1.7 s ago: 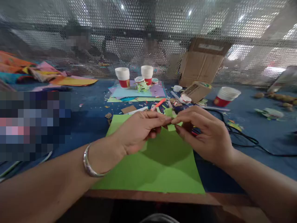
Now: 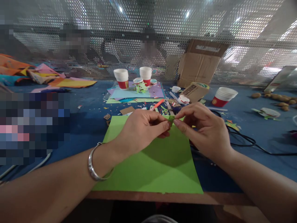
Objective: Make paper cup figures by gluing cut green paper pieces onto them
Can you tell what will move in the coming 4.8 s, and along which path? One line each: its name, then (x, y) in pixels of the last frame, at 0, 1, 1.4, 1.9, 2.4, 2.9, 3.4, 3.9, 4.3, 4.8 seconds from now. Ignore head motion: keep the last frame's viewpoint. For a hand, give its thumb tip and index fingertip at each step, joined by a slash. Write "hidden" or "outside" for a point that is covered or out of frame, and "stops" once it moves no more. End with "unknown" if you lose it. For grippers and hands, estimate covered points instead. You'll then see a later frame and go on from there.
small folded green paper piece: (171, 120) (171, 119) (171, 120) (172, 119) (171, 121) (171, 124) (167, 119) (165, 114) (160, 107) (153, 101)
small dark thread snips: hidden hidden hidden hidden hidden hidden (226, 166) (224, 159) (189, 122) (165, 105)
left hand: (173, 125)/(170, 131) (173, 124)/(172, 129) (173, 125)/(172, 128) (172, 124)/(173, 123) (166, 125)/(171, 126) (170, 128)/(173, 126) (172, 123)/(167, 122) (172, 115)/(164, 117) (166, 108)/(158, 113) (158, 101)/(152, 107)
right hand: (176, 121)/(177, 121) (174, 121)/(176, 120) (175, 121)/(176, 121) (175, 122)/(176, 122) (174, 123)/(173, 121) (177, 124)/(176, 124) (199, 133)/(199, 135) (220, 161)/(224, 168) (188, 125)/(196, 136) (167, 110)/(164, 117)

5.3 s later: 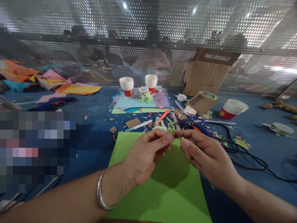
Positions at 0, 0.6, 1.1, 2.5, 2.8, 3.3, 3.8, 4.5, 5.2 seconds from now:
small folded green paper piece: (171, 132) (173, 134) (174, 135) (173, 142) (173, 144) (172, 144) (173, 140) (175, 141) (175, 142)
small dark thread snips: (181, 138) (182, 140) (184, 138) (183, 145) (183, 148) (182, 147) (183, 143) (185, 145) (185, 146)
left hand: (178, 134)/(168, 140) (178, 136)/(171, 140) (180, 137)/(173, 142) (183, 145)/(171, 146) (180, 148)/(169, 147) (180, 151)/(169, 148) (181, 144)/(170, 144) (182, 144)/(172, 147) (183, 145)/(173, 148)
right hand: (180, 139)/(174, 138) (182, 143)/(175, 139) (185, 139)/(179, 140) (184, 150)/(177, 148) (183, 151)/(176, 151) (183, 151)/(176, 151) (185, 147)/(179, 147) (185, 149)/(180, 149) (186, 151)/(180, 150)

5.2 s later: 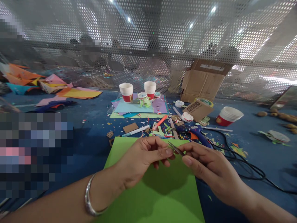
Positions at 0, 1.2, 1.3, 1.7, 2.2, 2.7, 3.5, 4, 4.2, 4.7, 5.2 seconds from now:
small dark thread snips: (180, 152) (178, 155) (178, 155) (179, 157) (180, 156) (181, 157) (181, 158) (182, 150) (180, 152) (180, 156) (180, 157)
left hand: (178, 151)/(168, 155) (175, 155)/(169, 155) (173, 156)/(169, 156) (174, 158)/(169, 158) (175, 156)/(171, 156) (176, 158)/(170, 157) (177, 160)/(169, 160) (181, 155)/(170, 155) (181, 152)/(169, 153) (176, 154)/(170, 153) (176, 156)/(170, 154)
right hand: (181, 158)/(176, 157) (179, 157)/(173, 153) (179, 158)/(173, 155) (179, 160)/(173, 157) (179, 159)/(174, 154) (180, 161)/(174, 156) (180, 163)/(175, 159) (180, 150)/(176, 146) (178, 152)/(177, 151) (176, 159)/(175, 155) (176, 160)/(176, 158)

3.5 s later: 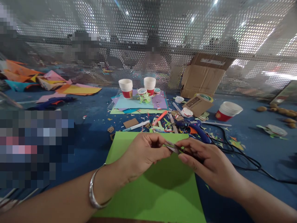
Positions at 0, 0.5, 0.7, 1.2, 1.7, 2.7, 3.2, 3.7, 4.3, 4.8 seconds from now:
small folded green paper piece: (167, 146) (170, 143) (168, 141) (167, 142) (167, 144) (165, 141) (165, 143) (168, 147) (173, 148) (171, 144)
small dark thread snips: (180, 149) (180, 142) (179, 143) (178, 148) (179, 148) (205, 168) (223, 183) (224, 205) stops
left hand: (176, 151)/(168, 152) (179, 146)/(169, 147) (180, 143)/(168, 146) (174, 146)/(169, 145) (175, 148)/(170, 147) (171, 145)/(167, 146) (174, 151)/(168, 149) (169, 157)/(163, 158) (173, 155)/(169, 156) (174, 146)/(168, 145)
right hand: (179, 154)/(174, 151) (179, 142)/(175, 139) (176, 144)/(176, 144) (175, 151)/(174, 147) (175, 152)/(175, 151) (201, 178)/(197, 167) (221, 183)/(212, 174) (169, 147)/(169, 148) (175, 148)/(176, 151) (191, 154)/(190, 154)

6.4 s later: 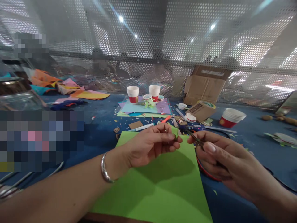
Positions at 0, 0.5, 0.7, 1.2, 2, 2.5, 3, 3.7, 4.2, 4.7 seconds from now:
small folded green paper piece: (174, 132) (177, 134) (177, 135) (182, 143) (181, 145) (184, 148) (184, 148) (177, 144) (173, 140) (173, 139)
small dark thread snips: (202, 146) (204, 146) (203, 148) (200, 151) (201, 142) (200, 146) (196, 147) (198, 149) hidden hidden
left hand: (178, 136)/(173, 133) (181, 138)/(175, 136) (182, 139)/(174, 137) (190, 145)/(180, 145) (186, 148)/(177, 147) (188, 153)/(180, 150) (187, 153)/(181, 150) (178, 146)/(175, 144) (174, 140)/(171, 139) (174, 139)/(171, 137)
right hand: (202, 140)/(190, 142) (199, 140)/(201, 156) (198, 141)/(201, 158) (194, 144)/(198, 159) (198, 139)/(199, 153) (183, 153)/(188, 150) (183, 150)/(188, 152) (186, 149)/(190, 151) unknown

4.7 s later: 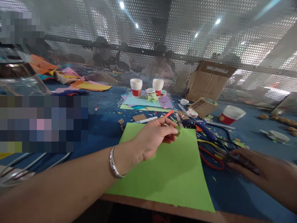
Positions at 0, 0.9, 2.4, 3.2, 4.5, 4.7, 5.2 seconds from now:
small folded green paper piece: (178, 131) (181, 137) (187, 130) (185, 129) (190, 128) (198, 123) (200, 122)
large green paper sheet: (160, 162) (160, 162) (160, 162) (160, 162) (160, 162) (160, 162) (158, 127)
left hand: (179, 131)/(176, 128) (182, 138)/(177, 135) (195, 138)/(186, 134) (189, 133)/(184, 133) (177, 131)/(176, 128) (163, 130)/(162, 124) (150, 101)/(146, 103)

